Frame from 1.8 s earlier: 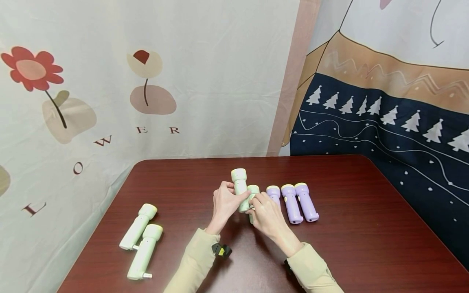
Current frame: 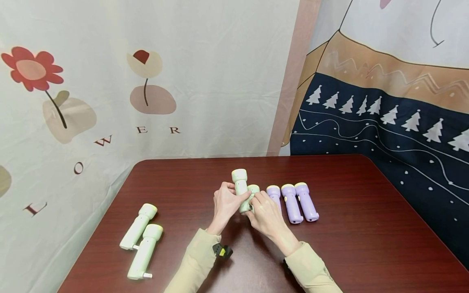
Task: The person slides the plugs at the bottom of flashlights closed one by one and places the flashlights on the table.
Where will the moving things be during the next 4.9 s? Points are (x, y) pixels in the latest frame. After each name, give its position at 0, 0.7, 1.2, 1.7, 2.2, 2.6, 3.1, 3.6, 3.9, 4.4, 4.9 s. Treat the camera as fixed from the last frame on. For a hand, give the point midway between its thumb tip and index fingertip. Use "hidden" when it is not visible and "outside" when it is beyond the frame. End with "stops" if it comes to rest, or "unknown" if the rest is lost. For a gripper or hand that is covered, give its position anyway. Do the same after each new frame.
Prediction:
light green flashlight: (242, 190) (241, 193) (237, 199) (239, 206) stops
left hand: (237, 191) (235, 193) (233, 200) (234, 205) (237, 206) (236, 204) (227, 198) (197, 202) (166, 218) (148, 246) (142, 245)
right hand: (243, 210) (239, 210) (245, 213) (253, 215) (255, 216) (255, 215) (257, 211) (260, 208) stops

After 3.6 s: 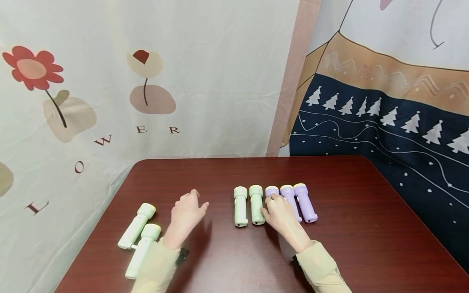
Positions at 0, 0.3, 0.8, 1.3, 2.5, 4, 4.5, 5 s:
light green flashlight: (142, 252) (143, 251) (144, 250) (145, 249) (177, 226) (224, 200) (228, 196) (231, 196)
left hand: (195, 202) (165, 218) (146, 245) (141, 245) (173, 226) (217, 198) (220, 194) (223, 193)
right hand: (259, 209) (260, 208) (260, 208) (260, 208) (261, 207) (246, 207) (237, 212) (233, 214)

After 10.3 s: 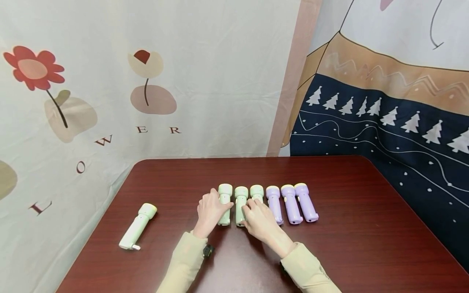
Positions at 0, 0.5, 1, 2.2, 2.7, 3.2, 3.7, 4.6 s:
light green flashlight: (137, 227) (137, 227) (137, 227) (138, 225) (137, 225) (142, 224) (158, 218) (198, 206)
left hand: (219, 203) (218, 204) (218, 205) (137, 214) (135, 220) (140, 219) (153, 214) (193, 204)

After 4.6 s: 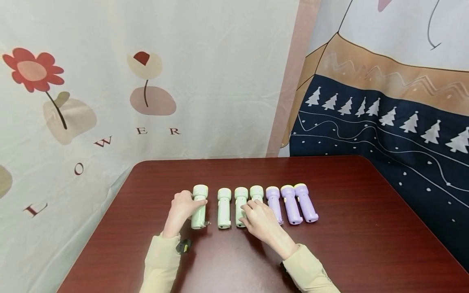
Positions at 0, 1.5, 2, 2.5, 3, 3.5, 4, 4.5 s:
light green flashlight: (199, 207) (226, 200) stops
left hand: (193, 205) (219, 195) (219, 194) stops
right hand: (235, 215) (226, 216) stops

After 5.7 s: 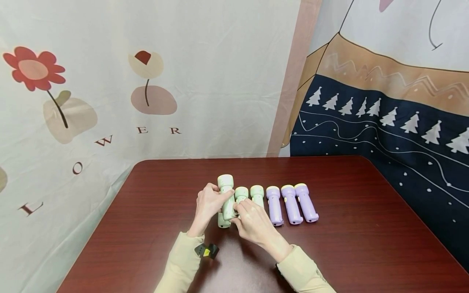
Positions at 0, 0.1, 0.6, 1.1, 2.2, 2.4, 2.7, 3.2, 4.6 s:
light green flashlight: (228, 197) (228, 197) (228, 198) (228, 198) (228, 197) (227, 198) (225, 198) (219, 200) (206, 209)
left hand: (220, 192) (220, 192) (220, 192) (220, 192) (219, 192) (219, 193) (218, 193) (212, 195) (199, 203)
right hand: (227, 216) (227, 216) (227, 216) (227, 217) (226, 217) (226, 218) (225, 217) (222, 218) (221, 223)

